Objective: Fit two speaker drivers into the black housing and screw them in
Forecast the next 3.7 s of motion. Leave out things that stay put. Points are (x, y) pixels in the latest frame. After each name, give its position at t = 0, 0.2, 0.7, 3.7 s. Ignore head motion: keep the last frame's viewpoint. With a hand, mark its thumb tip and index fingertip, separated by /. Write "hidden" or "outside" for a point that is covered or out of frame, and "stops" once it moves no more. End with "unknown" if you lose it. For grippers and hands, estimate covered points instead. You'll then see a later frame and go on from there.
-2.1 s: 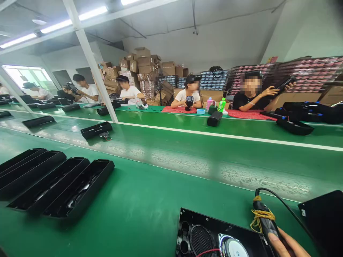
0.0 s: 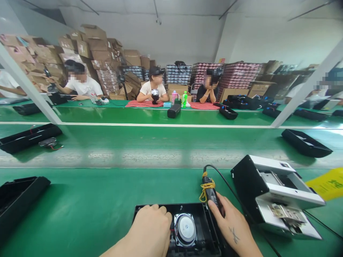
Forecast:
left hand: (162, 233)/(164, 231) (173, 228)/(175, 230) (180, 229)/(187, 228) (97, 237)/(98, 244)

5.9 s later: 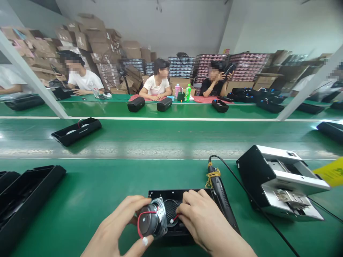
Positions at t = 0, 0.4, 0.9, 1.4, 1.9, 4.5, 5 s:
black electric screwdriver with yellow bands: (220, 194) (220, 194) (220, 194) (220, 194) (220, 194) outside outside
silver speaker driver with red wire: (152, 219) (172, 214) (171, 210) (172, 211) (171, 212) (210, 228) (210, 228)
silver speaker driver with red wire: hidden (193, 211) (192, 210) (192, 211) (196, 209) (238, 234) (238, 234)
left hand: (147, 229)/(151, 205) (164, 223)/(175, 204) (162, 219)/(174, 204) (162, 216)/(174, 205) (162, 222)/(173, 205) unknown
right hand: (181, 211)/(181, 217) (200, 205)/(196, 210) (200, 205)/(196, 210) (200, 204)/(195, 209) (204, 211)/(198, 196) outside outside

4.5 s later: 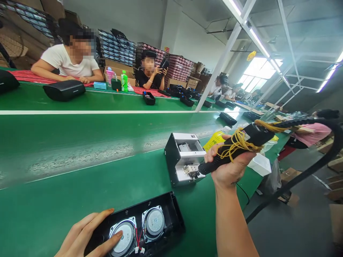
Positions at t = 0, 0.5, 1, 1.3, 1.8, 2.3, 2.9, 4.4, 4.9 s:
black electric screwdriver with yellow bands: (236, 148) (234, 148) (236, 157) (178, 178) (151, 172) (154, 169) (154, 171) (153, 179) (158, 180)
right hand: (264, 150)/(222, 138) (256, 150)/(219, 138) (287, 165)/(228, 134) (240, 166)/(183, 139) (164, 183)/(137, 160) (162, 180)/(136, 159) (163, 179)/(136, 160) (160, 189)/(131, 172) (162, 195)/(137, 168)

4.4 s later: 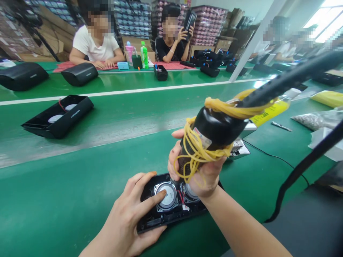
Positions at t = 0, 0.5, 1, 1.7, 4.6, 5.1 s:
black electric screwdriver with yellow bands: (207, 141) (216, 142) (251, 137) (223, 136) outside hidden
left hand: (157, 215)/(166, 193) (157, 217)/(166, 194) (165, 227)/(165, 190) (158, 221)/(167, 195) (155, 220)/(163, 196) (150, 232)/(164, 203)
right hand: (223, 150)/(175, 136) (228, 157)/(182, 132) (288, 153)/(210, 127) (236, 150)/(189, 127) outside/(301, 100) unknown

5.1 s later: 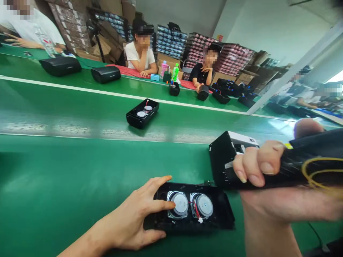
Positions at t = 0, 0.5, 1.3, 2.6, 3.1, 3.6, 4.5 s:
black electric screwdriver with yellow bands: (295, 163) (218, 157) (205, 165) outside outside outside outside
left hand: (155, 232)/(174, 208) (160, 236)/(177, 208) (162, 235)/(177, 209) (160, 218)/(173, 202) (174, 224)/(180, 197) (171, 222)/(178, 197) (168, 218)/(184, 199)

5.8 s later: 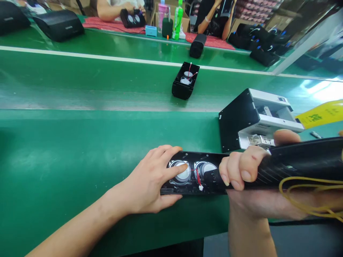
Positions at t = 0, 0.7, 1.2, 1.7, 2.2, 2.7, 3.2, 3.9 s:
black electric screwdriver with yellow bands: (289, 168) (294, 214) (299, 191) outside outside outside outside (238, 161)
left hand: (178, 193)/(186, 169) (179, 194)/(186, 171) (178, 193)/(187, 170) (164, 186)/(179, 169) (165, 186)/(179, 170) (166, 188)/(178, 170) (177, 207)/(179, 172) (177, 203)/(182, 172)

